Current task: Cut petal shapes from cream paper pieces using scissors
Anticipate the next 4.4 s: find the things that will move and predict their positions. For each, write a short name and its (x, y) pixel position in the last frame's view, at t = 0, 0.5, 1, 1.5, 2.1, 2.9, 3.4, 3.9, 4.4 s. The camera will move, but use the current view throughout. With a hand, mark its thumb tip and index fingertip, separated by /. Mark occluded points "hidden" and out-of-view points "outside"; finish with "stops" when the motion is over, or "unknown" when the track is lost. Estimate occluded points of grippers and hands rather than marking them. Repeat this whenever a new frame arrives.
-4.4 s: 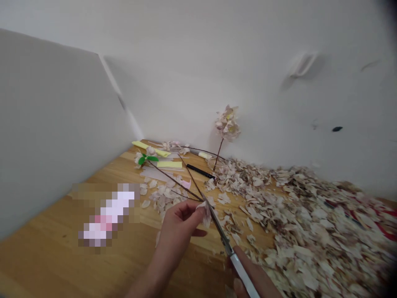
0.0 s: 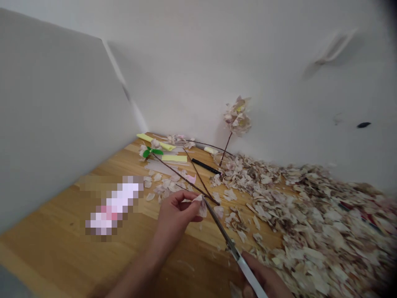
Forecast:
silver scissors: hidden (248, 238) (255, 238) (250, 244) (244, 250) (243, 253) (247, 257) (253, 256) (254, 238)
cream paper petal piece: (200, 206) (216, 218) (234, 258) (230, 245) (209, 218) (208, 217) (201, 223) (202, 225) (236, 255)
left hand: (204, 197)/(201, 201) (218, 216)/(218, 221) (240, 248)/(241, 248) (235, 238)/(238, 245) (208, 213)/(213, 211) (210, 212)/(212, 213) (206, 217)/(207, 222) (208, 219)/(211, 224) (234, 245)/(242, 239)

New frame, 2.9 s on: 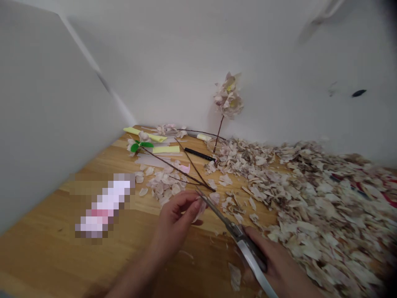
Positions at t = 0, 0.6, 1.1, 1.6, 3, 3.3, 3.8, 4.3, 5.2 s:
silver scissors: (239, 236) (243, 239) (249, 237) (249, 221) (258, 214) (249, 215) (275, 208) (334, 224) (287, 219)
cream paper petal piece: (200, 208) (193, 215) (194, 216) (231, 240) (238, 238) (235, 241) (200, 195) hidden hidden
cream paper petal piece: hidden hidden hidden hidden hidden hidden hidden (309, 238) (262, 235)
left hand: (202, 202)/(204, 202) (198, 208)/(199, 213) (200, 210)/(204, 214) (229, 231)/(237, 223) (241, 255)/(248, 253) (243, 246)/(245, 249) (203, 202)/(201, 200) (173, 188)/(171, 175) (252, 240)/(264, 231)
right hand: (239, 265)/(236, 244) (248, 266)/(245, 250) (250, 263)/(255, 252) (231, 239)/(239, 238) (244, 228)/(250, 222) (238, 232)/(245, 224) (256, 223)/(264, 216) (315, 245)/(321, 233) unknown

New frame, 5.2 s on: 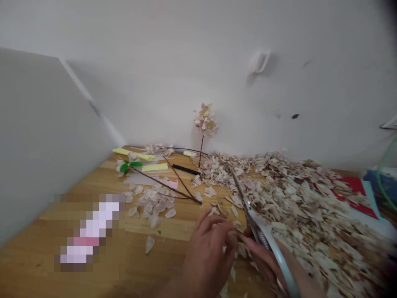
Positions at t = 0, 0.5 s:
silver scissors: (256, 219) (240, 220)
cream paper petal piece: (236, 235) (228, 236)
left hand: (230, 242)/(237, 231) (226, 253)/(231, 226)

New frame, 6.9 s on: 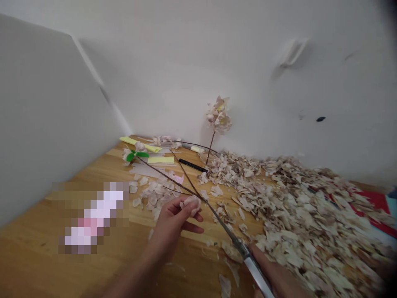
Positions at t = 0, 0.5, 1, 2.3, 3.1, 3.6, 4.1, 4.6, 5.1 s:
silver scissors: hidden (242, 249) (252, 262) (243, 255) (249, 261) (239, 236) (229, 213) stops
cream paper petal piece: (192, 205) (192, 210) (198, 226) (200, 238) (199, 244) (208, 257) (214, 252) (211, 233) (208, 230)
left hand: (198, 202)/(199, 204) (198, 207)/(194, 203) (203, 220)/(200, 217) (206, 236)/(205, 243) (206, 242)/(203, 251) (214, 258)/(216, 260) (215, 259)/(217, 237) (209, 229)/(205, 224) (209, 227)/(208, 228)

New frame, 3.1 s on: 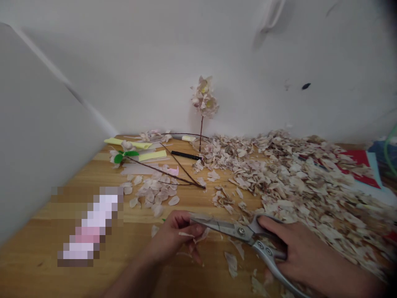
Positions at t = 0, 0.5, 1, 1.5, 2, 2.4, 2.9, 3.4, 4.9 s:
silver scissors: (251, 236) (238, 216) (226, 196) (229, 194) (227, 193) (239, 207) (235, 227) (230, 228) (248, 232)
cream paper petal piece: (199, 233) (210, 242) (216, 236) (210, 219) (208, 217) (199, 208) (181, 199) (184, 203) (194, 208)
left hand: (206, 229)/(204, 238) (216, 242)/(218, 243) (217, 242)/(217, 221) (208, 216)/(204, 211) (207, 214)/(207, 214) (200, 209)/(197, 208) (186, 198)/(183, 197) (190, 202)/(190, 200) (196, 207)/(199, 208)

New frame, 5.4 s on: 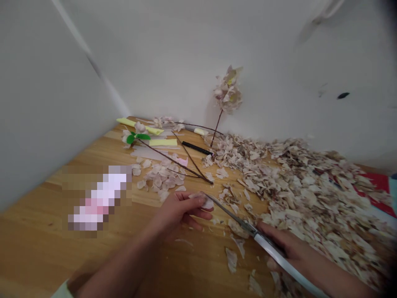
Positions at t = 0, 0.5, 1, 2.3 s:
cream paper petal piece: (204, 201) (205, 206) (210, 217) (208, 219)
left hand: (207, 199)/(210, 202) (209, 204)/(210, 208) (213, 216)/(213, 217) (214, 223)/(213, 224)
right hand: (260, 256)/(249, 236) (265, 259)/(256, 243) (271, 252)/(259, 240) (271, 263)/(263, 243)

